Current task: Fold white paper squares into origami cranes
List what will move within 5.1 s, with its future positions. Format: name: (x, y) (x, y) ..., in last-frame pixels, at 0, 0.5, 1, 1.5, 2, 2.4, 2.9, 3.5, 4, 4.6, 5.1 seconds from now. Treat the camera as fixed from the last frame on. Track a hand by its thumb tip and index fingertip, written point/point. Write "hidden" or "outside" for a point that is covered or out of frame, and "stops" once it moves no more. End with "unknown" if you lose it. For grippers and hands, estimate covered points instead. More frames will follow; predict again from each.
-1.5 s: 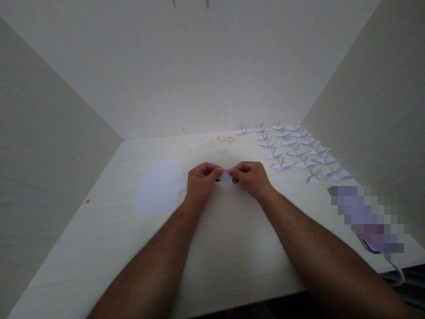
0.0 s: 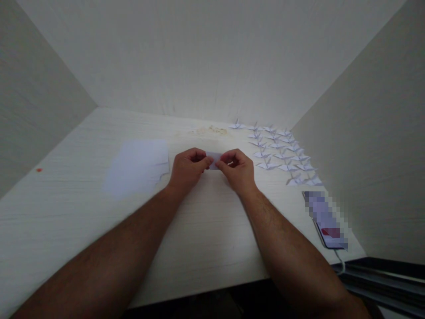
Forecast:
left hand: (213, 159)/(208, 161) (213, 158)/(207, 160) (211, 158)/(211, 162) (210, 156)/(208, 160) (213, 157)/(210, 160) (214, 157)/(213, 158) (214, 158)/(213, 157) (213, 159)/(212, 153) (217, 162)/(214, 161) (213, 159)/(210, 165) (214, 163)/(211, 167)
right hand: (216, 161)/(222, 159) (220, 160)/(221, 155) (219, 161)/(215, 161) (219, 165)/(213, 165) (219, 158)/(218, 159) (215, 163)/(220, 170) (215, 164)/(220, 171) (215, 165)/(219, 171) (213, 163)/(219, 170) (213, 167)/(218, 172) (212, 167)/(218, 174)

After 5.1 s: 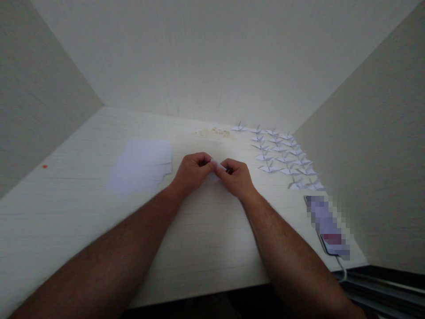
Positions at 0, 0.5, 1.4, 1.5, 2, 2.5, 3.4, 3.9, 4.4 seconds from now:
small folded white origami paper: (215, 168) (214, 168) (216, 161) (215, 162) (218, 160) (218, 162) (212, 159) stops
left hand: (216, 165)/(214, 168) (214, 162)/(209, 167) (215, 157)/(213, 156) (215, 160)/(211, 153) (216, 162)/(212, 155) (220, 170)/(218, 158) (219, 162)/(213, 162) stops
right hand: (214, 168)/(220, 175) (215, 166)/(220, 175) (220, 165)/(218, 160) (219, 166)/(215, 162) (217, 165)/(221, 165) (220, 165)/(224, 163) (216, 164)/(220, 166) stops

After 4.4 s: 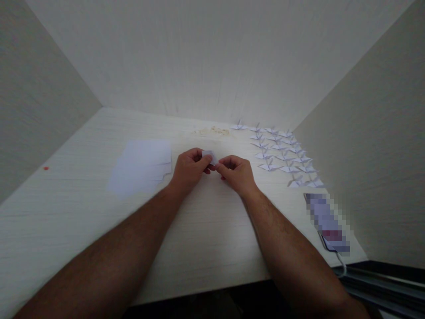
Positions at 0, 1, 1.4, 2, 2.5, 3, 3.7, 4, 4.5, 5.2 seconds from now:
small folded white origami paper: (210, 158) (210, 157) (213, 161) (217, 165) (212, 159) (211, 157) (210, 165) (213, 156) (217, 163) (217, 168)
left hand: (213, 157)/(210, 161) (215, 157)/(211, 161) (218, 160)/(213, 167) (220, 163)/(216, 169) (215, 160)/(211, 165) (214, 158)/(210, 160) (215, 158)/(212, 162) (218, 157)/(216, 156) (218, 164)/(218, 156) (216, 164)/(215, 161)
right hand: (215, 165)/(218, 166) (216, 165)/(220, 168) (218, 163)/(221, 166) (218, 161)/(220, 164) (217, 162)/(219, 167) (216, 163)/(218, 171) (211, 169)/(215, 177) (213, 161)/(214, 172) (219, 161)/(223, 162) (221, 164)/(222, 163)

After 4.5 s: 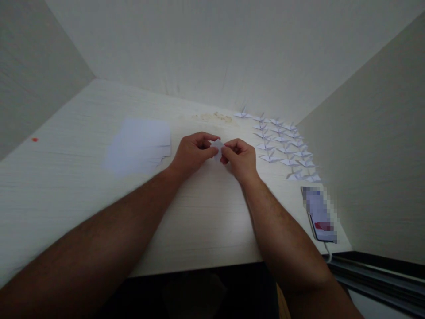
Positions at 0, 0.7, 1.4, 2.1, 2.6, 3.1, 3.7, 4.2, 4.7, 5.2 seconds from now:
left hand: (220, 151)/(220, 142) (217, 150)/(216, 147) (220, 150)/(215, 145) (218, 149)/(215, 149) (217, 150)/(214, 152) (217, 145)/(219, 146) (218, 146)/(218, 144) (220, 143)/(216, 141) (216, 143)/(211, 141) (217, 144)/(210, 141)
right hand: (221, 147)/(224, 149) (222, 150)/(224, 149) (221, 146)/(222, 146) (218, 148)/(220, 150) (218, 151)/(221, 155) (221, 145)/(222, 154) (225, 143)/(225, 150) (217, 147)/(226, 147) (223, 151)/(223, 149) (216, 151)/(215, 146)

